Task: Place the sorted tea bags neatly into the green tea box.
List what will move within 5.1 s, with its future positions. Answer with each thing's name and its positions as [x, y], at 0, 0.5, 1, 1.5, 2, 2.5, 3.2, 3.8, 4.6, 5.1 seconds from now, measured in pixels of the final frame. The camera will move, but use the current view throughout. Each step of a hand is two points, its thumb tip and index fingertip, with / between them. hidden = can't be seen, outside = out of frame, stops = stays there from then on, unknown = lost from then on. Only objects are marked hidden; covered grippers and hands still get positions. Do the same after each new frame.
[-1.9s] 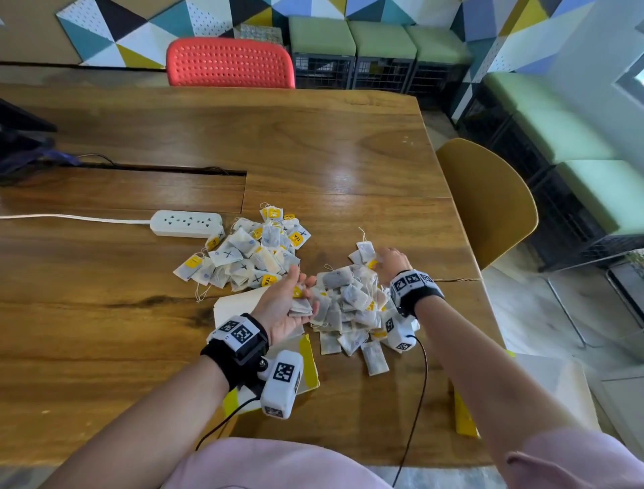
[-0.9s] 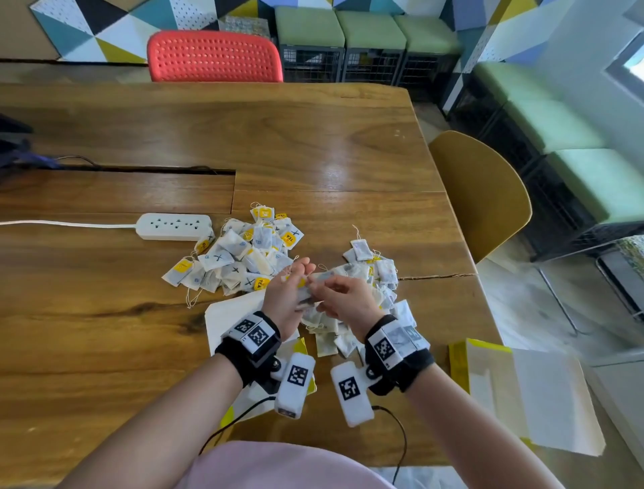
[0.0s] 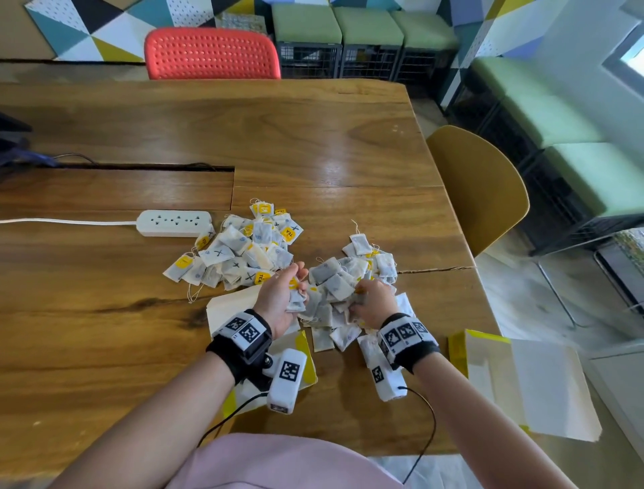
stack of tea bags: [296, 297] [315, 301] [328, 310] [318, 298] [318, 297] [306, 303] [314, 301] [310, 299] [302, 298] [307, 303]
tea bag with yellow tag: [357, 298] [377, 281] [357, 270] [351, 266] [323, 286] hidden hidden hidden hidden hidden
tea bag with yellow tag: hidden [366, 321] [366, 321] [366, 321] [366, 321] [367, 317] [353, 288] [317, 283] hidden hidden
left hand: [296, 265]/[303, 265] [323, 273]/[327, 283] [335, 264]/[356, 293] [334, 288]/[335, 272] [327, 270]/[330, 274] [315, 272]/[320, 276] [319, 259]/[330, 275] [317, 257]/[324, 273] [307, 260]/[315, 267] [314, 270]/[325, 281]
right hand: [353, 305]/[357, 293] [360, 291]/[365, 276] [339, 288]/[342, 268] [355, 276]/[349, 258] [334, 283]/[339, 282] [363, 321]/[378, 301] [349, 297]/[347, 297] [334, 292]/[331, 282] [365, 264]/[362, 266] [336, 273]/[335, 274]

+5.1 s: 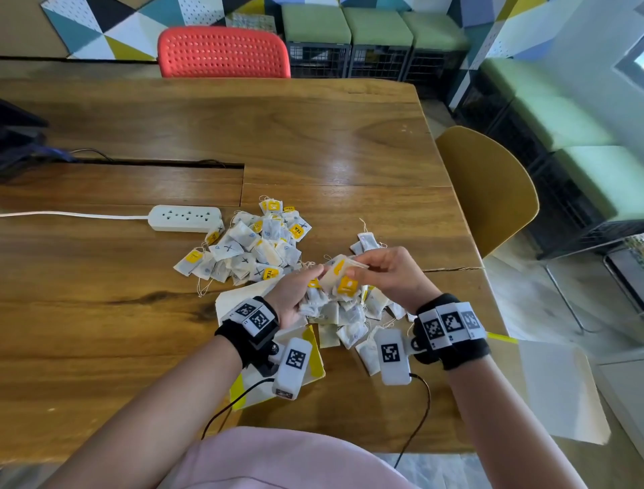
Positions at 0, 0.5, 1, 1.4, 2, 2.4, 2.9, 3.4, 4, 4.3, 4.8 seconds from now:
stack of tea bags: [315, 298] [321, 297] [311, 297] [305, 298] [317, 296] [329, 293] [323, 296] [319, 293] [322, 293] [306, 310] [285, 352]
left hand: [323, 267]/[334, 277] [327, 261]/[339, 275] [314, 269]/[317, 265] [316, 265]/[315, 272] [329, 272]/[328, 268] [345, 257]/[355, 269] [338, 269]/[339, 264] [327, 255]/[333, 262] [324, 275]/[331, 259] [302, 321]/[312, 294] [283, 364]/[293, 338]
right hand: [345, 269]/[344, 270] [333, 263]/[338, 259] [347, 274]/[346, 271] [383, 265]/[398, 266] [394, 252]/[392, 255] [352, 281]/[352, 276] [355, 259]/[363, 251] [326, 279]/[323, 271] [329, 285]/[316, 294] [295, 324]/[305, 306] [284, 363]/[290, 346]

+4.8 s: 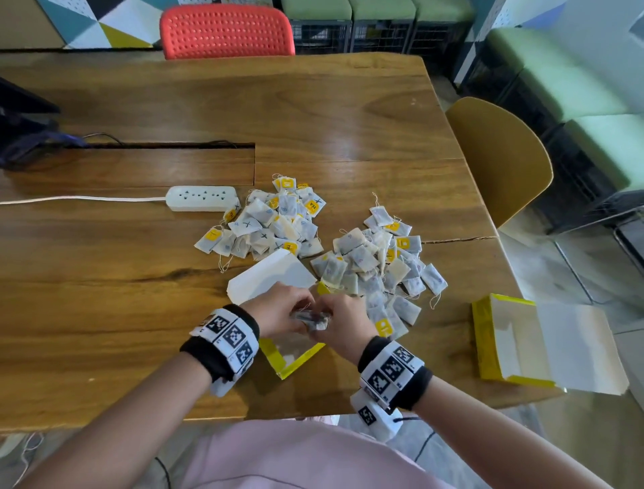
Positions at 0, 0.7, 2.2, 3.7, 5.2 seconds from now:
open yellow tea box: [287, 328] [295, 317] [292, 338] [294, 349] [298, 351]
stack of tea bags: [311, 319] [320, 332] stops
left hand: [309, 331]/[316, 307] [315, 320]/[318, 318] [310, 326]/[323, 291] [308, 317]/[317, 282] [298, 242]/[312, 238]
right hand: [310, 329]/[315, 313] [341, 319]/[339, 312] [330, 323]/[339, 313] [386, 297]/[385, 295] [326, 276]/[323, 251]

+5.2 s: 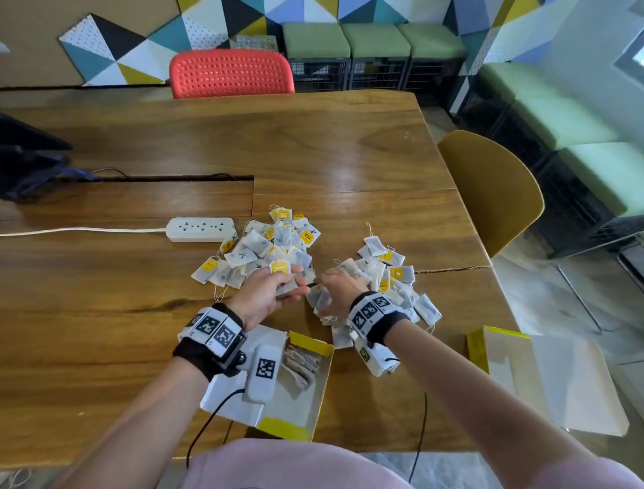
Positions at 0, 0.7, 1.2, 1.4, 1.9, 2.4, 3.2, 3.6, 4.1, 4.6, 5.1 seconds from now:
stack of tea bags: [284, 276] [296, 275] [314, 267] [310, 264] [309, 257] [317, 261] [312, 251] [302, 237] [280, 256] [282, 272] [300, 270]
left hand: [289, 275]/[303, 271] [301, 264]/[312, 266] [339, 268]/[332, 272] [334, 263]/[322, 268] [333, 257]/[324, 257] [335, 225]/[337, 246] [339, 240]/[333, 246] [331, 233]/[321, 223] [265, 218]/[282, 235] [276, 233]/[282, 249] [304, 237]/[307, 246]
right hand: [319, 307]/[316, 282] [347, 275]/[342, 277] [356, 267]/[355, 265] [365, 269]/[366, 265] [347, 269]/[355, 261] [342, 257]/[341, 257] [356, 238]/[360, 237] [321, 248]/[319, 254] [320, 284]/[321, 284] [326, 285]/[327, 289] [304, 261]/[312, 262]

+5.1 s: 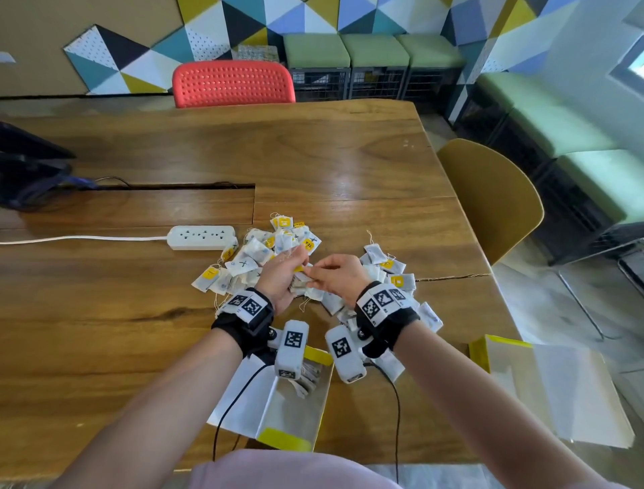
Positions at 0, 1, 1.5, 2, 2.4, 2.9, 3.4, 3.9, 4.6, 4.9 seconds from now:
stack of tea bags: [301, 278] [295, 302] [315, 302] [319, 304] [309, 297] [320, 307] [321, 302] [303, 294] [316, 302] [326, 291]
tea bag with yellow tag: hidden hidden hidden hidden hidden hidden hidden [376, 332] [362, 282] [328, 275]
left hand: [305, 246]/[307, 255] [301, 271]/[306, 273] [326, 272]/[331, 278] [337, 260]/[341, 277] [318, 254]/[329, 273] [332, 278]/[343, 286] [325, 258]/[342, 279] [311, 278]/[313, 268] [322, 257]/[334, 280] [331, 244]/[341, 267]
right hand: [304, 270]/[313, 271] [393, 295]/[392, 304] [373, 288]/[372, 285] [344, 275]/[345, 261] [333, 297]/[328, 281] [343, 257]/[341, 265] [328, 288]/[325, 283] [387, 291]/[387, 288] [366, 288]/[370, 294] [324, 283]/[337, 278]

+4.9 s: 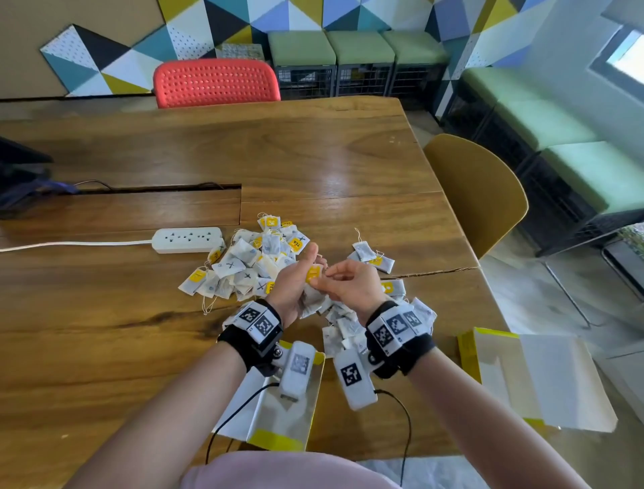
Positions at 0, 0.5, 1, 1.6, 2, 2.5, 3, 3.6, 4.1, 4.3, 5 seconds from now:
open yellow tea box: [278, 398] [278, 398] [278, 398] [273, 402] [256, 402] [250, 400] [249, 399] [266, 396] [272, 389] [273, 380] [288, 379]
stack of tea bags: [314, 290] [308, 299] [334, 328] [277, 409] [264, 396] [265, 391] [273, 389] [283, 386] [291, 383] stops
left hand: [317, 242]/[328, 265] [305, 261]/[318, 262] [304, 326]/[306, 303] [291, 375]/[304, 350] [278, 363]/[288, 348] [277, 354]/[285, 347] [284, 398]/[285, 372] [291, 373]/[305, 365] [302, 378]/[296, 370] [304, 377]/[298, 369] [297, 345]/[302, 335]
right hand: [311, 282]/[325, 277] [306, 289]/[304, 299] [337, 326]/[334, 330] [283, 410]/[282, 391] [273, 406]/[275, 377] [287, 383]/[281, 371] [304, 382]/[318, 364] [313, 401]/[322, 416] [324, 399]/[331, 422] [323, 395]/[330, 419] [383, 356]/[385, 335]

